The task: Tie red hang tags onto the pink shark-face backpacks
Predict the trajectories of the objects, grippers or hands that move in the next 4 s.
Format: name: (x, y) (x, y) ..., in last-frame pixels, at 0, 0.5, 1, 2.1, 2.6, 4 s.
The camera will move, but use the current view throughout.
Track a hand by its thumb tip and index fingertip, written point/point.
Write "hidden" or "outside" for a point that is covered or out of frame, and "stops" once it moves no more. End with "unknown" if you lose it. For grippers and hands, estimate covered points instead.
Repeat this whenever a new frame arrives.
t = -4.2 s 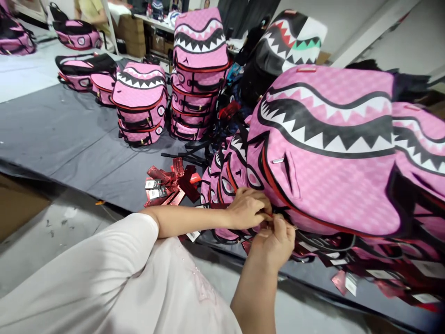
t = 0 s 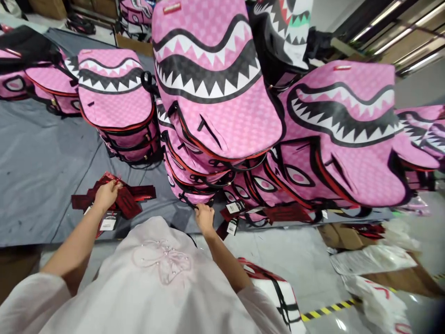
bunch of red hang tags: hidden (120, 204) (124, 202) (125, 195) (121, 196) (122, 190)
stack of pink shark-face backpacks: (212, 107) (204, 117) (211, 118) (219, 141) stops
right hand: (197, 208)/(193, 209) (192, 222)/(192, 218) (206, 228)/(207, 222) (153, 225)/(149, 222) (129, 199)/(130, 191) (182, 221)/(180, 217)

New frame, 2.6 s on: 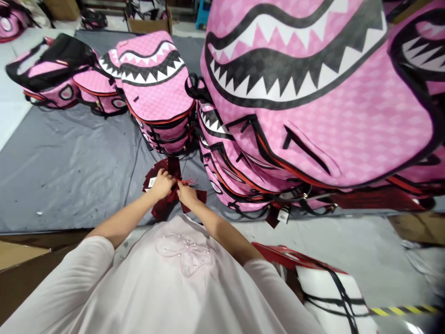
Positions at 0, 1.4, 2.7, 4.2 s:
bunch of red hang tags: (167, 187) (176, 184) stops
red hang tag with white label: hidden (202, 214) (214, 214) (225, 221)
left hand: (172, 183)/(172, 185) (216, 202)/(220, 205) (217, 204)/(221, 204) (226, 207)/(227, 211)
right hand: (179, 191)/(178, 182) (233, 211)/(228, 207) (230, 212)/(231, 213) (230, 204)/(231, 207)

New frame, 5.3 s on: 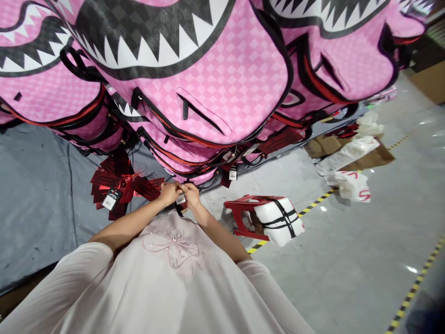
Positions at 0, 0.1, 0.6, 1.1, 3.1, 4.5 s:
red hang tag with white label: (181, 201) (181, 201) (183, 202) (179, 209) (172, 208) hidden
left hand: (181, 190)/(180, 190) (180, 190)/(180, 191) (180, 189)/(180, 190) (182, 193)/(182, 192) (177, 191)/(178, 190) (78, 171)/(81, 174)
right hand: (181, 184)/(184, 187) (180, 184)/(184, 188) (180, 184)/(184, 188) (181, 189)/(184, 190) (174, 185)/(179, 188) (131, 175)/(128, 173)

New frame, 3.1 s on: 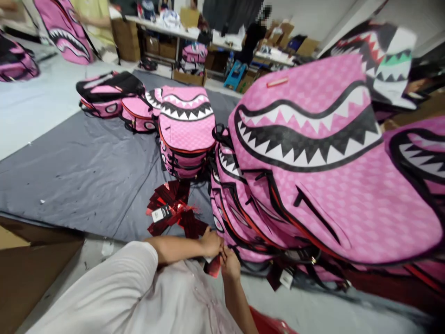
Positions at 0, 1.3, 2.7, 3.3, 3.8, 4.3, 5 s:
red hang tag with white label: (213, 265) hidden (241, 285) stops
red hang tag with white label: hidden hidden (230, 276) (229, 273) (230, 273) (226, 255) (213, 234)
left hand: (222, 249)/(221, 248) (168, 181)/(165, 182) (230, 236)/(231, 234) (233, 239)/(234, 241) (235, 244)/(236, 243) (230, 252)/(237, 243) (237, 253)/(235, 252)
right hand: (225, 242)/(226, 247) (193, 205)/(190, 201) (244, 244)/(240, 242) (244, 244)/(246, 249) (246, 241)/(251, 248) (249, 254)/(250, 257) (243, 254)/(244, 251)

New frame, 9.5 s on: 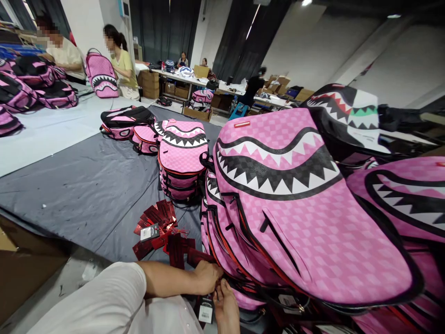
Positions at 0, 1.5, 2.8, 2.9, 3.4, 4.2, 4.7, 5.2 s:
bunch of red hang tags: (160, 231) (160, 231) (160, 223) (160, 223) (162, 223) (162, 223) (160, 220) (160, 220)
red hang tag with white label: hidden hidden hidden hidden hidden hidden (182, 250) (190, 271)
left hand: (215, 282)/(218, 282) (214, 281)/(215, 282) (163, 224)/(163, 223) (164, 224)/(163, 223) (159, 217)/(159, 220) (164, 200)/(166, 200) (199, 238)/(203, 238) (218, 262)/(220, 266)
right hand: (222, 282)/(224, 281) (218, 280)/(220, 283) (175, 226)/(174, 222) (173, 223)/(172, 220) (176, 225)/(174, 227) (174, 226)/(173, 222) (233, 266)/(243, 276) (247, 287)/(243, 279)

